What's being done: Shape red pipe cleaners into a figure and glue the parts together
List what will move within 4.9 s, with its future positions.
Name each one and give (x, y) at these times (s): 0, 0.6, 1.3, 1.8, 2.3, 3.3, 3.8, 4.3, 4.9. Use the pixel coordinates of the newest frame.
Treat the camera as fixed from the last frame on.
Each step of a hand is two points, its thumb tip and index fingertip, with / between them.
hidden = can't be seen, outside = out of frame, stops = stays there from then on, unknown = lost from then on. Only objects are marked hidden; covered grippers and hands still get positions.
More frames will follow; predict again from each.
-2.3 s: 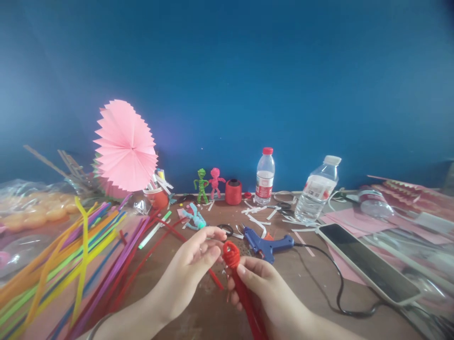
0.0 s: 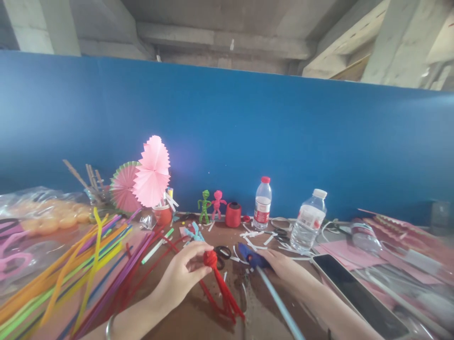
red pipe cleaner figure: (215, 268) (212, 271) (214, 277) (214, 277) (214, 279) (214, 279) (213, 280) (212, 274) (194, 250)
blue hot glue gun: (253, 258) (261, 256) (255, 271) (255, 272) (253, 271) (253, 269) (253, 268) (253, 266) (250, 262)
left hand: (210, 267)/(214, 252) (211, 271)/(213, 255) (215, 266)/(216, 268) (217, 265)/(217, 268) (219, 265)/(217, 271) (219, 266)/(217, 270) (216, 267)/(217, 269) (216, 262)/(216, 265) (196, 236)/(196, 234)
right hand: (270, 271)/(257, 258) (258, 272)/(254, 275) (254, 281)/(257, 307) (252, 284)/(259, 309) (251, 285)/(262, 309) (251, 285)/(263, 308) (251, 286)/(264, 308) (253, 286)/(266, 310) (272, 276)/(262, 268)

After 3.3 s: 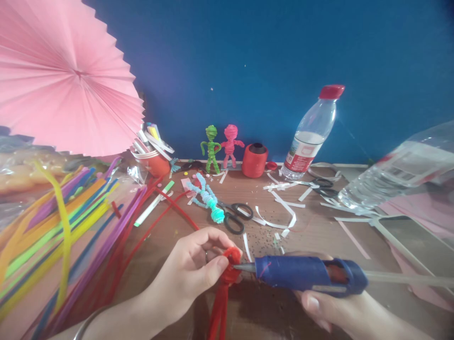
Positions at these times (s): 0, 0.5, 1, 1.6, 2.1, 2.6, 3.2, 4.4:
red pipe cleaner figure: (227, 277) (226, 276) (225, 273) (189, 229) hidden hidden hidden hidden
blue hot glue gun: (309, 275) (309, 275) (310, 272) (287, 242) (281, 236) stops
single red pipe cleaner: (194, 225) (194, 225) (194, 225) (194, 225) (171, 246) (203, 244) hidden hidden
left hand: (235, 257)/(233, 255) (231, 257)/(231, 253) (230, 252)/(229, 250) (190, 205)/(191, 200) unknown
right hand: (299, 292)/(308, 304) (300, 295)/(309, 304) (301, 290)/(314, 309) (313, 248)/(299, 239) (204, 237)/(197, 241) (152, 187)/(158, 178) unknown

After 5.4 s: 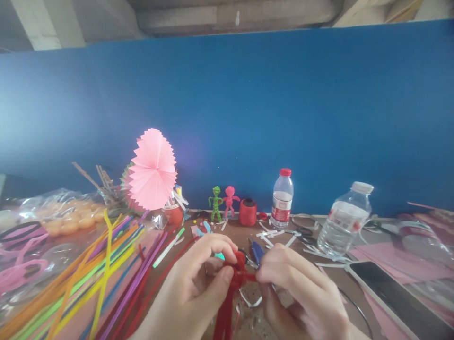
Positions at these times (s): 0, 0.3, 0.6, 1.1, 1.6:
right hand: (272, 276)/(262, 293) (267, 276)/(257, 289) (264, 275)/(255, 291) (262, 276)/(253, 294) (259, 277)/(252, 294)

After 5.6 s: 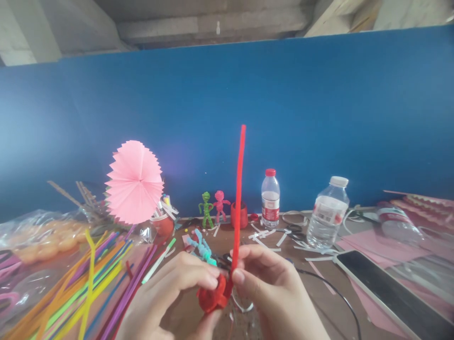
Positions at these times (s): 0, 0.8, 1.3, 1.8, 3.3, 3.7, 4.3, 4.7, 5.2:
red pipe cleaner figure: hidden (216, 298) (213, 274) (216, 268) (217, 271) (216, 271) (215, 266) (214, 254) (208, 246)
single red pipe cleaner: (238, 203) (214, 211) (203, 196) (221, 213) (218, 196) (201, 197) (179, 218) (220, 313) (210, 316)
right hand: (229, 272)/(234, 259) (226, 279)/(223, 262) (221, 263)/(221, 252) (221, 262)/(222, 252) (225, 271)/(225, 256) (225, 273)/(222, 259) (222, 246)/(224, 264) (214, 261)/(219, 250) (206, 261)/(211, 238)

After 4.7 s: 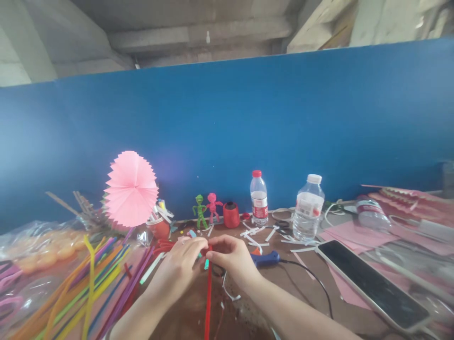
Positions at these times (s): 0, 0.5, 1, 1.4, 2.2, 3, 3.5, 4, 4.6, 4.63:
red pipe cleaner figure: (204, 249) (198, 242) (188, 221) (194, 212) (194, 219) (198, 220) stops
single red pipe cleaner: (209, 297) (199, 299) (193, 272) (212, 240) (219, 218) (218, 219) (218, 218) (218, 220) (215, 219) (215, 219)
left hand: (202, 255)/(208, 249) (192, 246)/(198, 239) (180, 226)/(185, 218) (191, 215)/(199, 206) (201, 214)/(200, 207) (202, 210)/(202, 204) (198, 208)/(201, 205) (201, 209)/(202, 205) (208, 219)/(203, 212) (209, 221)/(204, 212)
right hand: (203, 255)/(209, 246) (196, 254)/(200, 234) (191, 233)/(179, 214) (203, 221)/(198, 208) (208, 215)/(200, 218) (213, 211)/(206, 214) (215, 209)/(206, 213) (213, 213)/(211, 215) (213, 214)/(210, 220) (213, 215)/(209, 220)

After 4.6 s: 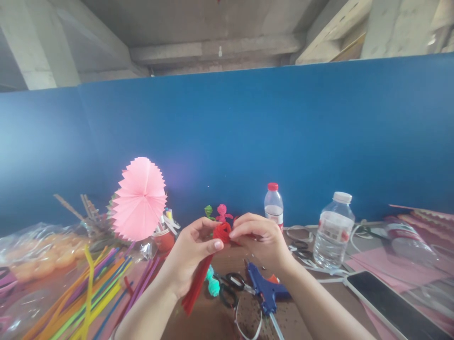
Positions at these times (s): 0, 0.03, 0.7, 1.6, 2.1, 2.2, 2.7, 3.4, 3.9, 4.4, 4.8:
red pipe cleaner figure: (218, 239) (218, 239) (222, 244) (216, 254) (219, 257) (219, 258) (210, 249) (208, 243) (213, 242) (209, 248) (212, 251)
single red pipe cleaner: (235, 241) (235, 241) (243, 237) (236, 233) (238, 230) (238, 230) (279, 235) (270, 236) (274, 234) (255, 239) (242, 242)
left hand: (228, 241)/(221, 231) (230, 243)/(221, 231) (231, 253)/(224, 238) (216, 254)/(215, 243) (222, 271)/(223, 251) (224, 270)/(226, 252) (219, 258)/(226, 250) (221, 252)/(222, 233) (225, 248)/(223, 235) (213, 246)/(212, 232) (219, 247)/(219, 238)
right hand: (233, 233)/(229, 241) (232, 234)/(229, 242) (227, 252)/(233, 244) (234, 248)/(234, 250) (241, 239)/(247, 249) (241, 239)/(246, 250) (228, 244)/(228, 259) (229, 251)/(215, 247) (233, 250)/(219, 248) (237, 244)/(223, 253) (240, 238)/(227, 254)

